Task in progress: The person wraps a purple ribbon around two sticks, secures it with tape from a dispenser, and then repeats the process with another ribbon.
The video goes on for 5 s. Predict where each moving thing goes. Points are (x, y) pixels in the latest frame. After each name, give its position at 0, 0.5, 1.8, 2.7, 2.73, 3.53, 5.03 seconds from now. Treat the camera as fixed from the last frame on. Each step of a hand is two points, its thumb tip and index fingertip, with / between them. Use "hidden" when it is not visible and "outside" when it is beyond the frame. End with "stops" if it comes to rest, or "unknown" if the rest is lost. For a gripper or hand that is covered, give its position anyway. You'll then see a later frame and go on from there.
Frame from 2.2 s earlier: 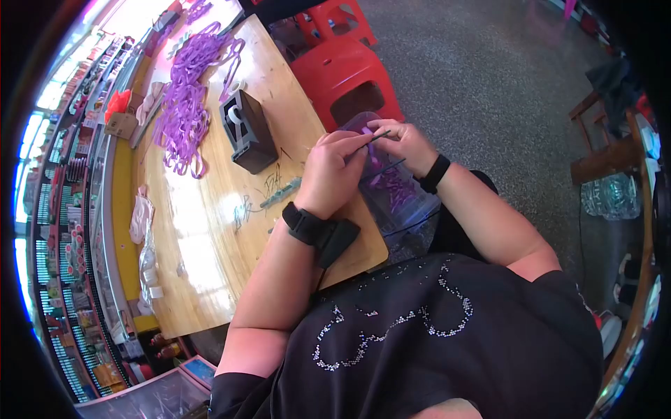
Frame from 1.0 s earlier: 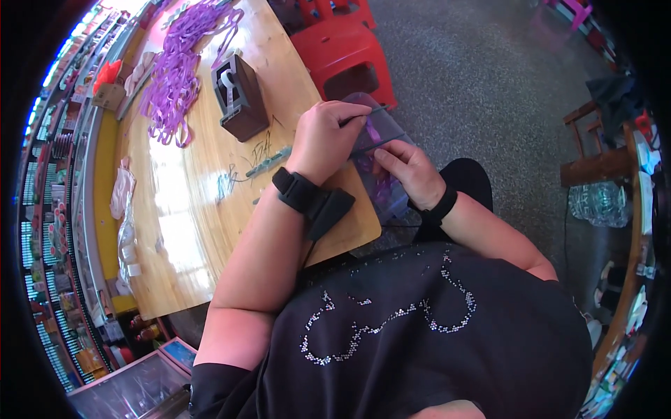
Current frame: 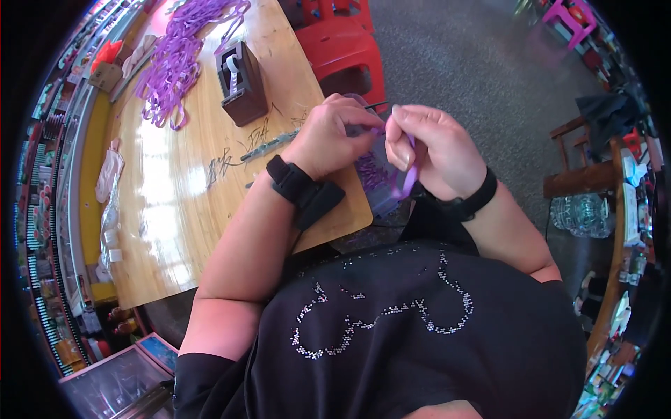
purple ribbon: (407, 168) (368, 61) (353, 84) (367, 120) (368, 120) stops
left hand: (370, 132)/(377, 122) (377, 98)/(379, 102) (339, 38)/(336, 50) (349, 111)/(357, 101) stops
right hand: (402, 108)/(396, 138) outside/(406, 8) (356, 98)/(355, 102) (354, 100)/(353, 105) (354, 100)/(353, 105) (371, 114)/(361, 109) (378, 134)/(369, 135)

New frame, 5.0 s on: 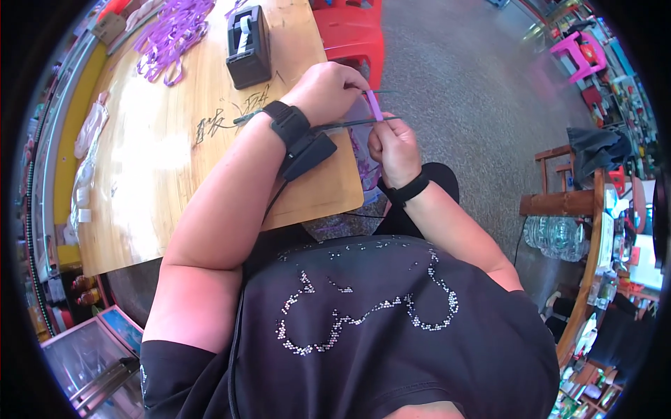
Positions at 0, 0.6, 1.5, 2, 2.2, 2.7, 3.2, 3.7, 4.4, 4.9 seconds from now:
purple ribbon: (374, 106) (375, 109) (377, 93) (374, 86) (372, 92) (375, 106) (376, 107) (377, 106) (381, 104) (383, 104)
left hand: (355, 91)/(362, 86) (355, 91)/(362, 87) (380, 73)/(379, 74) (354, 66)/(355, 57) (358, 84)/(366, 78) (356, 92)/(366, 90) stops
right hand: (377, 121)/(368, 120) (384, 130)/(373, 139) (391, 100)/(384, 90) (372, 73)/(370, 76) (366, 73)/(365, 77) (378, 73)/(370, 74) (367, 109)/(357, 99) (363, 116)/(358, 107) (367, 117)/(370, 111) (375, 125)/(377, 116)

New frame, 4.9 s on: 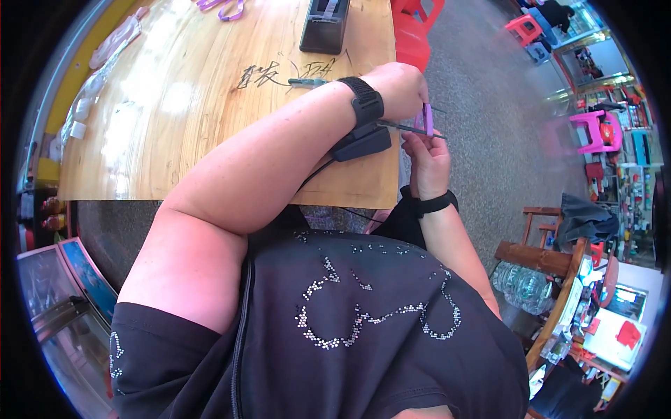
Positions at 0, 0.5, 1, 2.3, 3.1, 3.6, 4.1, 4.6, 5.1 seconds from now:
left hand: (413, 98)/(420, 101) (414, 100)/(420, 103) (414, 101)/(421, 103) (417, 104)/(418, 106) (415, 99)/(419, 101) (420, 92)/(424, 92) (428, 158)/(432, 157) (434, 152)/(436, 145) (442, 157)/(440, 152)
right hand: (413, 136)/(417, 128) (418, 138)/(417, 135) (429, 130)/(426, 129) (422, 115)/(415, 111) (426, 140)/(417, 143) (428, 141)/(419, 143) (425, 138)/(416, 142) (462, 103)/(448, 104) (337, 18)/(341, 22)

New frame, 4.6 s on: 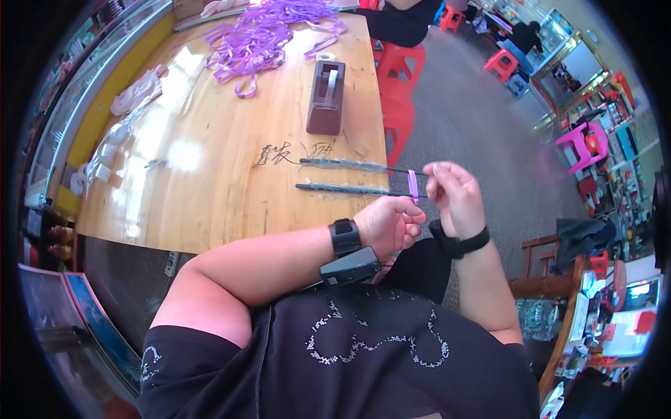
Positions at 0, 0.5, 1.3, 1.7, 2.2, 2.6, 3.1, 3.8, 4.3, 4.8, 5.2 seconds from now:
piece of clear tape: hidden hidden (331, 113) (383, 138) (407, 171) (405, 186) hidden hidden hidden hidden hidden
left hand: (418, 211)/(420, 205) (426, 214)/(424, 210) (427, 207)/(432, 211) (426, 219)/(419, 210) (419, 223)/(421, 203) stops
right hand: (437, 167)/(426, 170) (334, 102)/(337, 105) (331, 123)/(332, 125) (386, 136)/(380, 135) (415, 180)/(406, 167) (412, 180)/(407, 163) (437, 187)/(432, 191) (410, 183)/(395, 184) (414, 181)/(409, 189) (429, 180)/(413, 187) (435, 176)/(417, 186)

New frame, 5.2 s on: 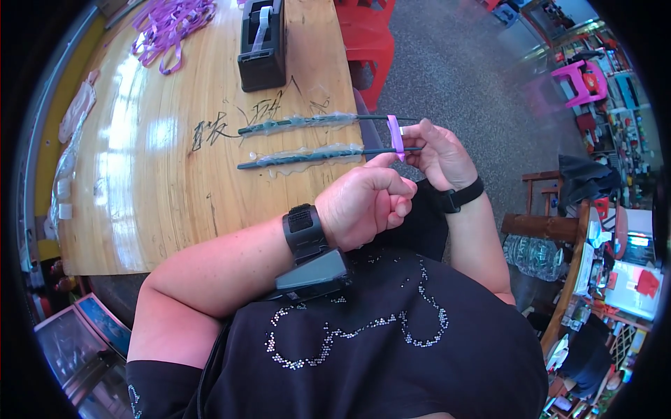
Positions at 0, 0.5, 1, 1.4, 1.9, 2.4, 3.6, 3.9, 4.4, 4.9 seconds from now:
left hand: (406, 189)/(412, 160) (406, 189)/(412, 161) (406, 190)/(412, 159) (408, 189)/(413, 162) (407, 188)/(413, 158) (407, 188)/(411, 160) (354, 111)/(375, 117) (352, 110)/(367, 123) (354, 104)/(365, 112) (371, 118)/(381, 120)
right hand: (426, 119)/(402, 133) (409, 128)/(402, 132) (402, 129)/(392, 135) (398, 131)/(384, 135) (399, 131)/(377, 131) (404, 125)/(389, 133) (423, 184)/(412, 175) (432, 213)/(422, 204) (437, 219)/(426, 209) (433, 215)/(425, 207)

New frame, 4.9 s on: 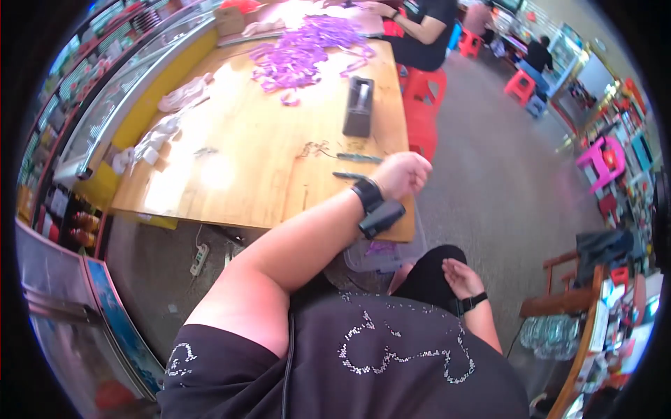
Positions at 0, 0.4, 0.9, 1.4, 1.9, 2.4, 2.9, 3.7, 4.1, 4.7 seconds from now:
purple ribbon: hidden hidden (290, 70) (352, 101) (484, 193) (436, 183) (441, 206) (428, 203) (426, 205) (427, 189)
left hand: (420, 166)/(426, 168) (343, 89)/(349, 90) (314, 69)/(311, 72) (381, 19)/(395, 27) (497, 161)/(494, 166) (438, 163)/(433, 159) (435, 163)/(433, 161) (431, 170)/(428, 170) stops
right hand: (457, 267)/(451, 261) (448, 254)/(441, 249) (450, 232)/(442, 228) (468, 221)/(461, 214) (492, 189)/(478, 178) (443, 176)/(435, 178) (445, 195)/(437, 195) (428, 209)/(417, 215) (423, 213)/(413, 216) (428, 193)/(425, 183)

